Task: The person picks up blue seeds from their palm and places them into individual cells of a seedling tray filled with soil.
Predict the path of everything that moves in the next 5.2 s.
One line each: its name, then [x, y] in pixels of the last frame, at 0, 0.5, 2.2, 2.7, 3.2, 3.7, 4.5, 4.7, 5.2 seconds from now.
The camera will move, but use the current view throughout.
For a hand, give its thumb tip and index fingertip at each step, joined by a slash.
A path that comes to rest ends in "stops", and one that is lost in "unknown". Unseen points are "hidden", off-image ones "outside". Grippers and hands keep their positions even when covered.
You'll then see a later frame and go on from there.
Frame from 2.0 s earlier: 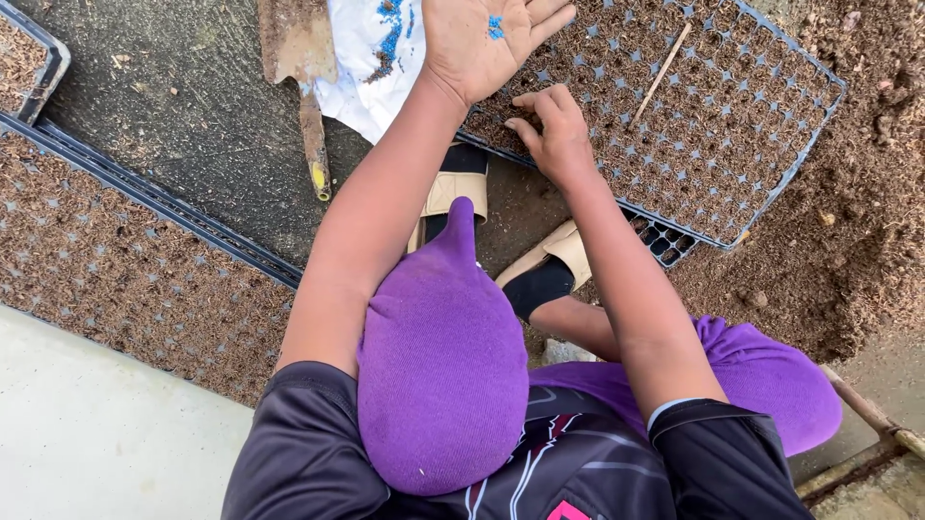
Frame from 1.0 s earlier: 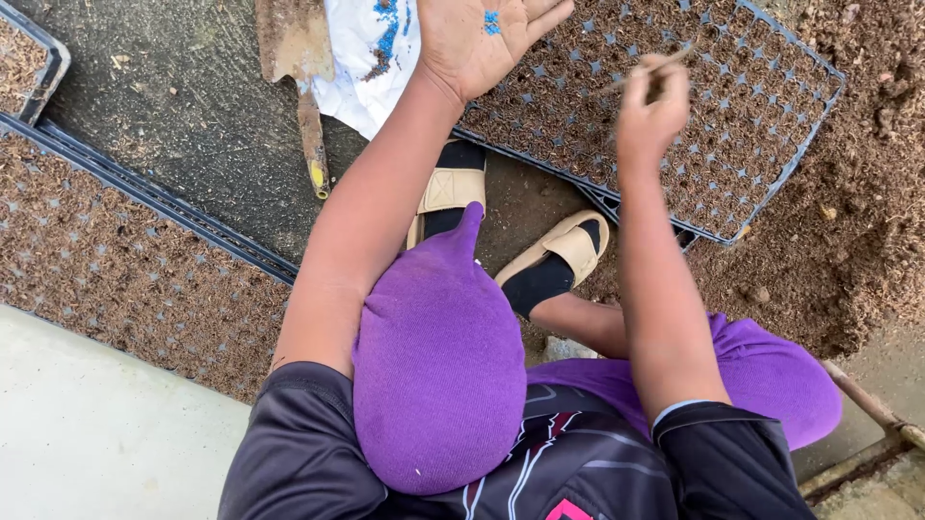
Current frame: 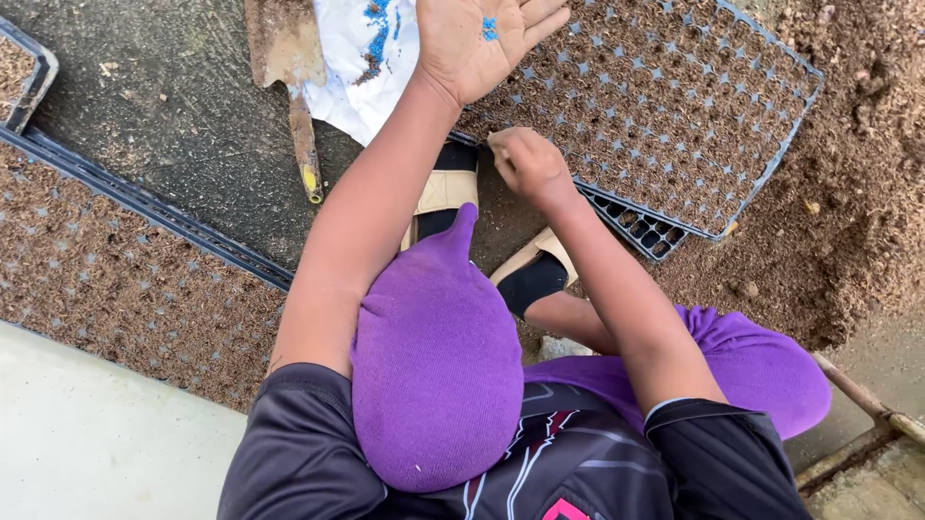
thin wooden stick: [497, 143] [685, 61] [655, 55] [655, 55] [655, 55] [660, 80] outside outside outside
small handful of blue seeds: [488, 29] [500, 34] hidden hidden hidden [437, 20] [484, 1] outside outside
right hand: [499, 152]/[496, 141] [656, 84]/[702, 55] [496, 142]/[501, 121] [504, 141]/[512, 129] [583, 100]/[586, 97] [596, 108]/[604, 99] [681, 26]/[697, 20] outside outside

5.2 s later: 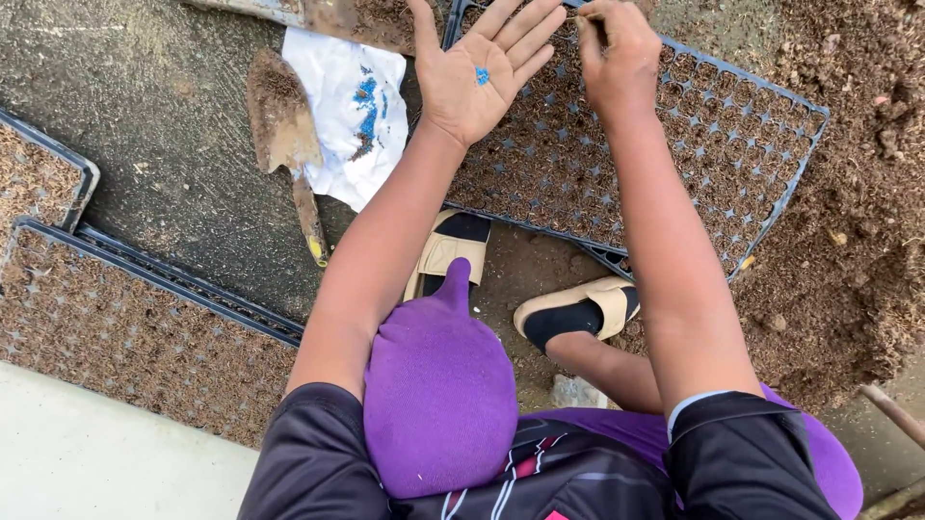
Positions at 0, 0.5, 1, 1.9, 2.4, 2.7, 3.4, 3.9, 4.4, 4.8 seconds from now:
thin wooden stick: [587, 19] [583, 16] [681, 44] hidden hidden hidden hidden [616, 164] stops
small handful of blue seeds: [481, 75] [483, 71] [479, 64] [531, 84] [529, 86] [528, 82] [530, 85] [491, 66] [477, 58] [481, 62]
left hand: [407, 3]/outside outside outside outside outside outside [466, 1]/outside outside stops
right hand: [582, 17]/[587, 10] [577, 18]/[579, 9] [681, 42]/[684, 41] [545, 92]/[545, 73] [547, 89]/[551, 78] [561, 76]/[555, 70] [547, 96]/[550, 88] [593, 37]/[599, 41] [584, 16]/[587, 9] [584, 31]/[575, 20]

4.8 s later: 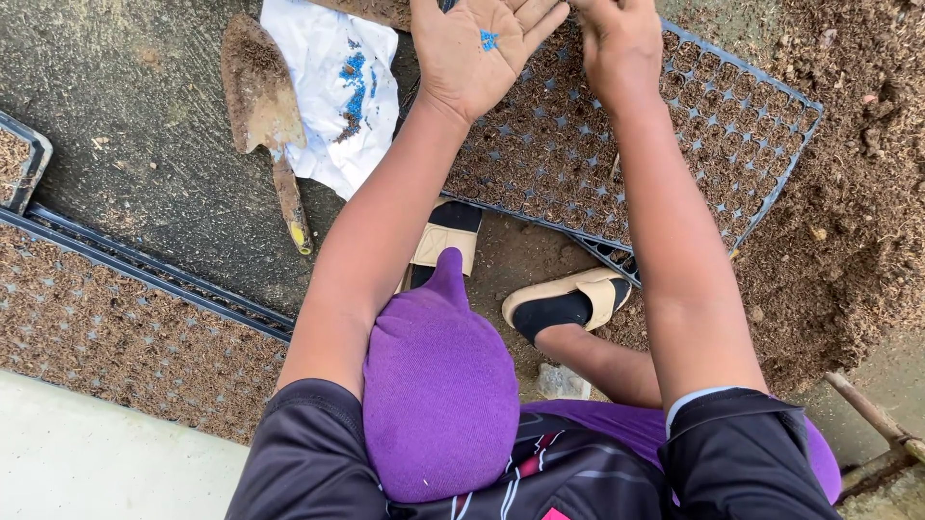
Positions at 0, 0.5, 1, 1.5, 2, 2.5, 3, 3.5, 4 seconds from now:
thin wooden stick: [616, 165] [630, 142] [644, 120] [587, 32] [586, 36] [599, 153] stops
small handful of blue seeds: [487, 40] [499, 40] [488, 38] [467, 40] [475, 44] [499, 50] [513, 63] [485, 50] [494, 49]
right hand: [593, 15]/[585, 2] [609, 11]/outside [645, 104]/[658, 98] [595, 33]/[600, 30] [603, 40]/[605, 37] [585, 70]/[597, 55] [532, 70]/[531, 55] [586, 23]/[591, 26] [576, 34]/[580, 33]

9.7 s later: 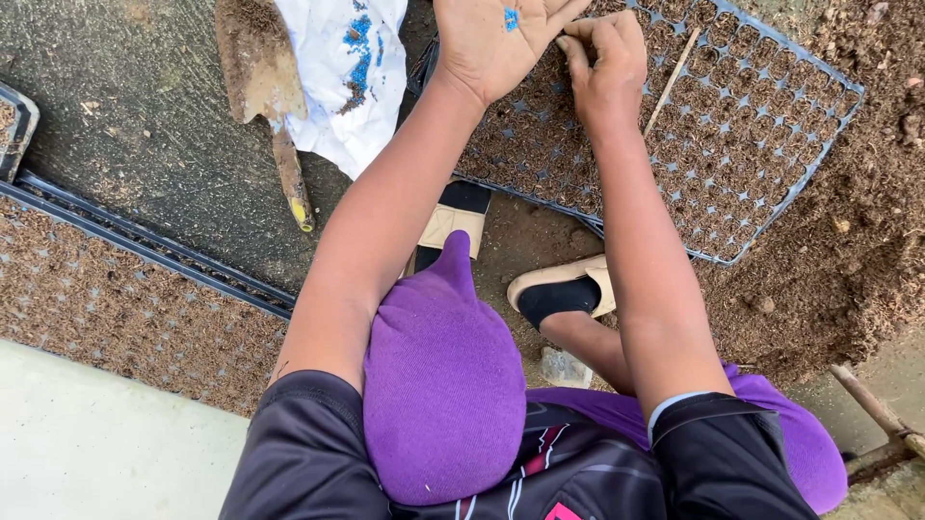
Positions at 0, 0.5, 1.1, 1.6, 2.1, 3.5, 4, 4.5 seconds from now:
right hand: [566, 36]/[578, 31] [569, 33]/[578, 23] [547, 40]/[550, 19] [558, 37]/[562, 25] [566, 30]/[563, 28] [564, 67]/[561, 59] [553, 69]/[566, 60] [553, 50]/[562, 40]

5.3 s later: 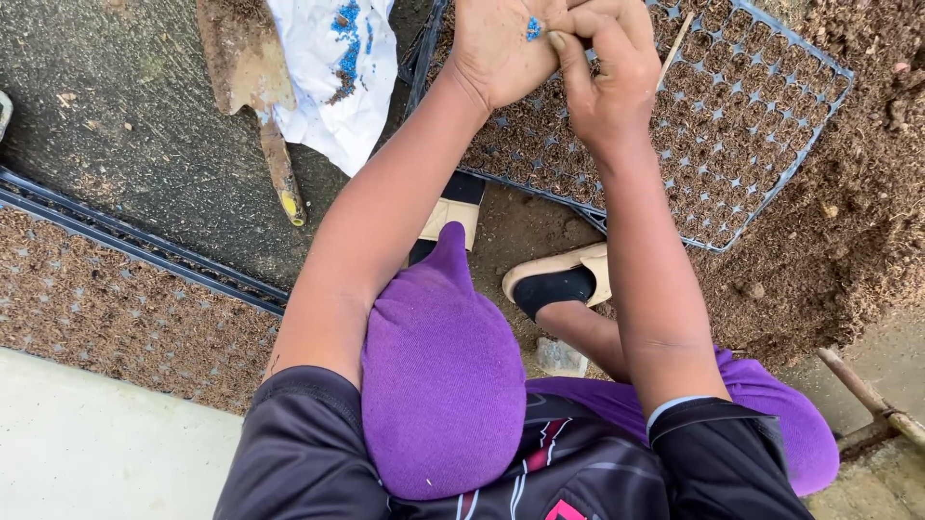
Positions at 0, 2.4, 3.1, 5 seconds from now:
small handful of blue seeds: [532, 29] [510, 27] [548, 69] [491, 21]
right hand: [558, 29]/[563, 25] [573, 75]/[581, 62] [567, 81]/[571, 72] [524, 80]/[523, 75]

